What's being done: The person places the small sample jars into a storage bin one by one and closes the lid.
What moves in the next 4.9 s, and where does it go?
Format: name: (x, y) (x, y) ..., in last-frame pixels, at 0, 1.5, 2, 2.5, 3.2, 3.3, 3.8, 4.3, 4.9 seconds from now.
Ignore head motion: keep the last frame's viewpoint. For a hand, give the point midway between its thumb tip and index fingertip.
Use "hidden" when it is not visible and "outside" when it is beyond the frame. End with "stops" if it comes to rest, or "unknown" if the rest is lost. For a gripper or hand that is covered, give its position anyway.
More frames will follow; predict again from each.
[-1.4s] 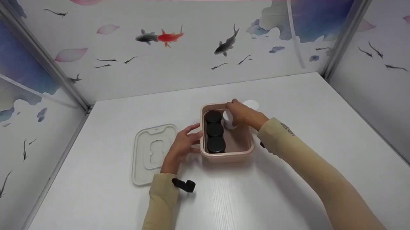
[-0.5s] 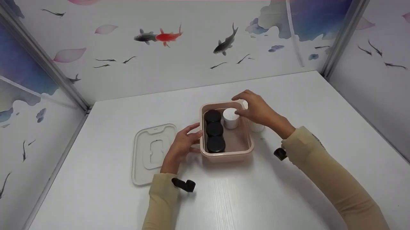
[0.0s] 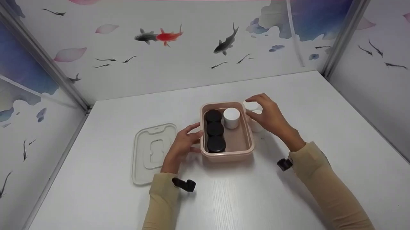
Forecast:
small white jar: (256, 125) (257, 120) (259, 118) (261, 112) (251, 111) (248, 113) (236, 117) (232, 123) (231, 129)
right hand: (248, 108) (259, 120) (262, 117) (263, 111) (252, 111) (249, 112) (237, 115) (233, 122) (234, 132)

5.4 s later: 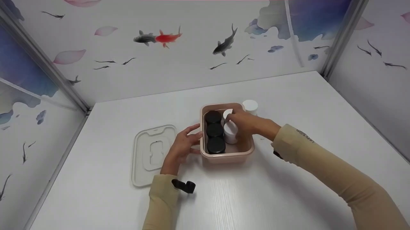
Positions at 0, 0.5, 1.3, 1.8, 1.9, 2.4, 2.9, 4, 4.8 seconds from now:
right hand: (233, 132) (234, 132) (243, 107) (254, 98) (255, 99) (256, 104) (254, 106) (258, 99) (244, 108)

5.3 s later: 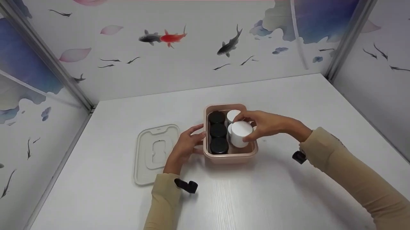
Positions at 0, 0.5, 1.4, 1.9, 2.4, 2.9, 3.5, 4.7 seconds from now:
small white jar: (241, 134) (240, 141) (239, 144) stops
left hand: (209, 128) (209, 129) (209, 129) (209, 129) (208, 130) (204, 132) (178, 132) (138, 152)
right hand: (241, 132) (240, 142) (240, 147) (241, 148) (236, 142) (235, 132) (215, 134) (185, 156)

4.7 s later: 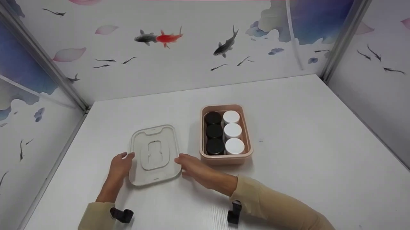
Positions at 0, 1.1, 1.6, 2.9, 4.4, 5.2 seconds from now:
white bin lid: (154, 155) (156, 151) (157, 148) (190, 130) (222, 122) (224, 127)
left hand: (133, 153) (145, 144) (158, 141) (179, 139) (202, 120) (204, 123)
right hand: (181, 157) (167, 163) (161, 153) (210, 124) (246, 119) (247, 124)

